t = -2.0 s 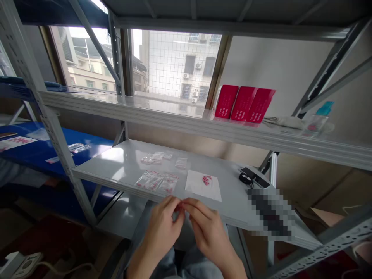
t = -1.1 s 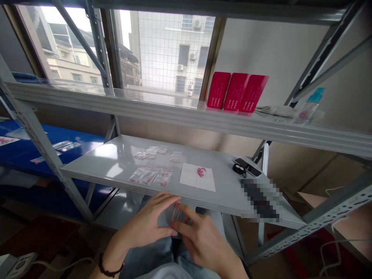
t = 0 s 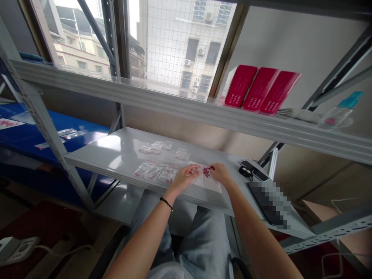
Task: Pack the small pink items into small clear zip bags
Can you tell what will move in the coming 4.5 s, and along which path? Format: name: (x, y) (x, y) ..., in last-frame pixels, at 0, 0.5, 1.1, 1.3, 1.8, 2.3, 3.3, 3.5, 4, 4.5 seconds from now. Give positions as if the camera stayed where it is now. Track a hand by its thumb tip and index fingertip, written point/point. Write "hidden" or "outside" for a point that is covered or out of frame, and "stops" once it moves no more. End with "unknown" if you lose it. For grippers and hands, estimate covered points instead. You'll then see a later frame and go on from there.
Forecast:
left hand: (201, 172)/(202, 169) (202, 172)/(202, 169) (201, 173)/(202, 169) (201, 173)/(202, 169) (200, 172)/(202, 170) (200, 172)/(202, 171) (199, 171)/(201, 170) (198, 170)/(200, 169) (198, 169)/(201, 169) (189, 162)/(197, 166)
right hand: (212, 169)/(209, 170) (208, 166)/(209, 168) (214, 166)/(211, 167) (211, 162)/(208, 163) (214, 167)/(209, 165) (210, 169)/(207, 170) (205, 167)/(208, 169) (212, 166)/(210, 167) (204, 161)/(199, 161) (209, 167)/(204, 164)

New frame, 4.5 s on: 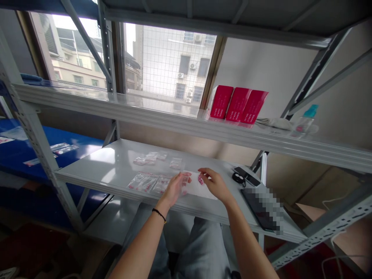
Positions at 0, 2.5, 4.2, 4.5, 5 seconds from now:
small clear zip bag: (184, 182) (133, 202) (151, 158) stops
small clear zip bag: hidden hidden (156, 192) (178, 215) (173, 228)
left hand: (182, 172)/(191, 175) (130, 181)/(127, 192) (157, 187)/(160, 188) (174, 223)/(180, 228) (170, 231)/(171, 242)

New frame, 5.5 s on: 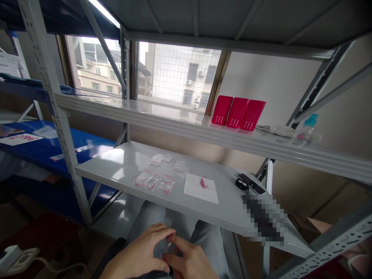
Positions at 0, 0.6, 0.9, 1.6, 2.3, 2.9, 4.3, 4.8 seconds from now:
small clear zip bag: (166, 246) (195, 187) (194, 185) (196, 185) (194, 185) (192, 187) (190, 183) (189, 183)
left hand: (163, 275)/(176, 232) (200, 194)/(201, 184) (200, 188)/(200, 181) (201, 186)/(202, 183) (199, 183)/(202, 184) (198, 182)/(200, 180) (184, 172)/(196, 178) (185, 172)/(195, 179)
right hand: (171, 265)/(165, 262) (208, 185)/(205, 185) (205, 186)/(204, 187) (204, 185)/(203, 188) (197, 177)/(195, 179) (205, 185)/(202, 185) stops

